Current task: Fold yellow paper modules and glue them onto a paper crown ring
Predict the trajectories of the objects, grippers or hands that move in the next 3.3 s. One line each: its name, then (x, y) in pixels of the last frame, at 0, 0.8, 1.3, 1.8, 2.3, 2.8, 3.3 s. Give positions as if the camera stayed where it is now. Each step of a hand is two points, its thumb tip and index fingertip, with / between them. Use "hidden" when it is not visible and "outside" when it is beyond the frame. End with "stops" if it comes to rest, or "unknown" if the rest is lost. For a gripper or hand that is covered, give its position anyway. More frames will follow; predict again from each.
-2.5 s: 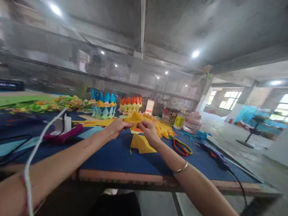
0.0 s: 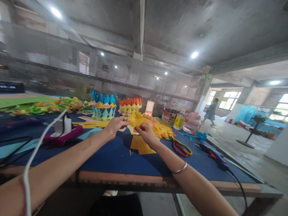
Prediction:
folded yellow paper module: (136, 119) (135, 124) (135, 124) (136, 126) (134, 125) (132, 137) (134, 143)
left hand: (131, 119)/(130, 118) (131, 118)/(131, 118) (132, 121)/(132, 120) (134, 123)/(134, 123) (133, 124)/(133, 124) (134, 130)/(132, 129) (128, 148)/(134, 150)
right hand: (135, 126)/(138, 131) (141, 124)/(140, 124) (139, 123)/(140, 125) (141, 123)/(143, 122) (134, 130)/(136, 124) (137, 139)/(134, 143) (141, 148)/(137, 152)

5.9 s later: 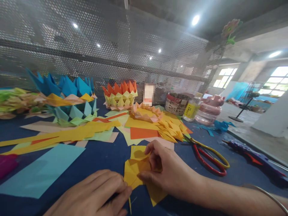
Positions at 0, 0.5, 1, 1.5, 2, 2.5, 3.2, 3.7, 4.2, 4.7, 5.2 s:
folded yellow paper module: (135, 172) (135, 173) (136, 172) (132, 177) (135, 172) (136, 183) (129, 179) (131, 179) (130, 178) (130, 178) (129, 180)
right hand: (141, 175)/(147, 157) (150, 167)/(146, 158) (145, 159)/(142, 150) (143, 179)/(139, 175) (150, 177)/(142, 176) (149, 175)/(138, 183) (137, 193)/(138, 190) (138, 190)/(142, 195) (142, 185)/(145, 189) (142, 186)/(147, 186) (142, 187)/(134, 174)

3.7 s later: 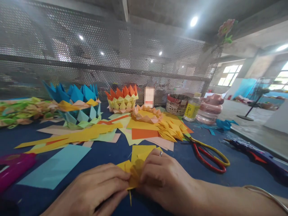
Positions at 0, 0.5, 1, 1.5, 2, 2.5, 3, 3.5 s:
left hand: (124, 188)/(133, 187) (128, 173)/(125, 184) (128, 171)/(122, 183) (127, 169)/(126, 173) (113, 175)/(132, 178) (104, 188)/(130, 178) (100, 188)/(133, 179) (104, 181)/(134, 172)
right hand: (137, 184)/(141, 188) (142, 180)/(144, 184) (142, 182)/(146, 182) (142, 182)/(134, 170) (148, 185)/(130, 183) (139, 194)/(138, 193) (174, 151)/(161, 151) (193, 105)/(196, 105)

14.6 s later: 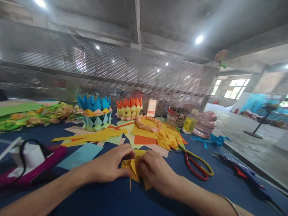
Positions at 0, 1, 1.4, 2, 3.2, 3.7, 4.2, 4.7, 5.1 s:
folded yellow paper module: (130, 169) (134, 170) (136, 156) (138, 163) (141, 167) (143, 169) (141, 168) (140, 167) (139, 165)
left hand: (133, 171)/(132, 162) (132, 161)/(140, 164) (127, 150)/(137, 151) (128, 167)/(137, 167) (136, 170)/(138, 176) (137, 171)/(141, 176) (139, 165)/(135, 174) (137, 166)/(132, 173) (135, 165)/(137, 165)
right hand: (142, 163)/(139, 167) (144, 159)/(144, 164) (144, 157)/(144, 155) (145, 167)/(139, 158) (141, 174)/(142, 170) (147, 173)/(149, 173) (147, 170)/(148, 172) (148, 170)/(151, 171) (147, 171)/(149, 163)

